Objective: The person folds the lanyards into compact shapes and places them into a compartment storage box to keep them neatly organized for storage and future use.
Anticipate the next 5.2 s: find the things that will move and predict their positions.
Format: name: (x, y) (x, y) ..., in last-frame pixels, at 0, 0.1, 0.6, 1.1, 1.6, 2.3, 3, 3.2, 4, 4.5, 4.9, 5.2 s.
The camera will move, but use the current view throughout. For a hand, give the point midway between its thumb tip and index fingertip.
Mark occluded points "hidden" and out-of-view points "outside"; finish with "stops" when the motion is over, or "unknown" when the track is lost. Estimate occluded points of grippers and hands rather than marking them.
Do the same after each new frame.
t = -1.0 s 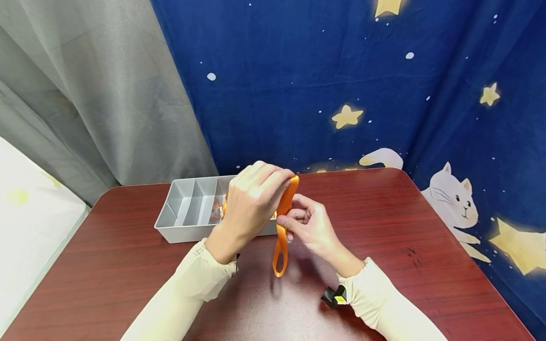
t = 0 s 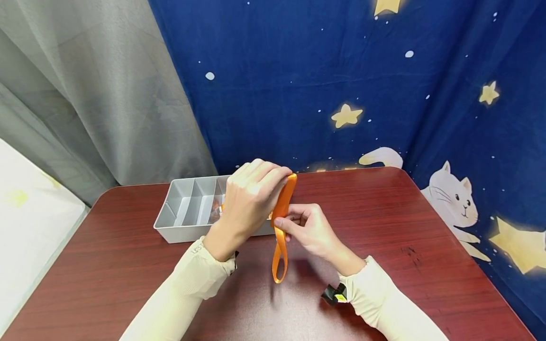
orange satin lanyard: (280, 217) (280, 217) (282, 214) (281, 213) (286, 210) (296, 202) (303, 195) (303, 195) (305, 199) stops
left hand: (285, 173) (284, 172) (273, 167) (265, 165) (261, 169) (270, 180) (280, 196) (282, 197) (297, 216) (304, 221) stops
right hand: (270, 224) (270, 225) (273, 229) (272, 229) (277, 225) (286, 210) (300, 191) (302, 189) (300, 186) (294, 190) (296, 188) (299, 188)

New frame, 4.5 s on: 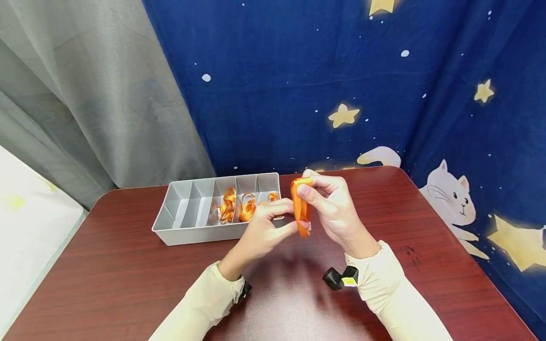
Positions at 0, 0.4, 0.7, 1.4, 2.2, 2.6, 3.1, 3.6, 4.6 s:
orange satin lanyard: (300, 203) (300, 201) (301, 201) (294, 200) (290, 198) (291, 197) (293, 195) (298, 190) (291, 190)
left hand: (302, 222) (298, 218) (298, 222) (288, 208) (277, 197) (274, 195) (274, 194) (278, 197) (278, 196)
right hand: (290, 191) (292, 189) (295, 189) (295, 197) (296, 200) (299, 200) (296, 197) (306, 192) (293, 197)

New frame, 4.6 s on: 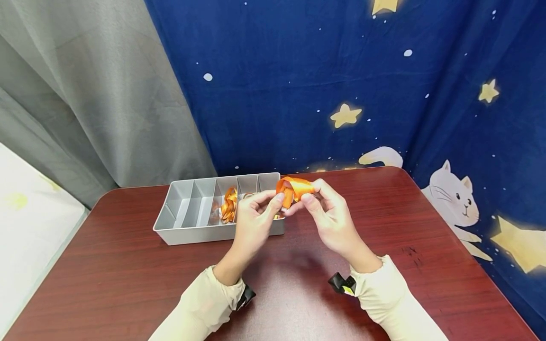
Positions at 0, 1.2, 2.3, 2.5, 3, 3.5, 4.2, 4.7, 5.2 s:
orange satin lanyard: (293, 190) (287, 193) (284, 193) (286, 194) (285, 198) (283, 198) (275, 195) (264, 194) (236, 187)
left hand: (280, 196) (281, 200) (283, 201) (283, 202) (284, 207) (282, 206) (271, 201) (256, 196) (226, 191)
right hand: (295, 198) (282, 204) (286, 200) (288, 198) (289, 195) (287, 199) (284, 200) (273, 198) (271, 198)

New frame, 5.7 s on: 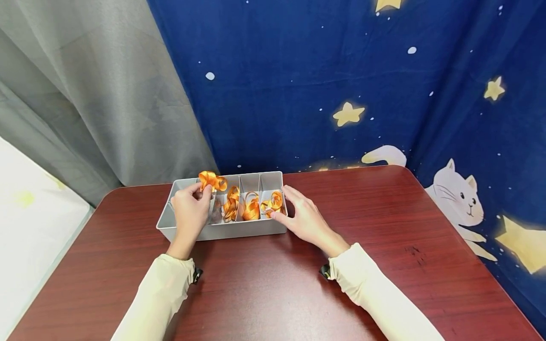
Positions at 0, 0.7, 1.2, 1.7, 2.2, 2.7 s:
orange satin lanyard: (212, 182) (204, 189) (207, 194) stops
left hand: (203, 186) (193, 197) (199, 199) stops

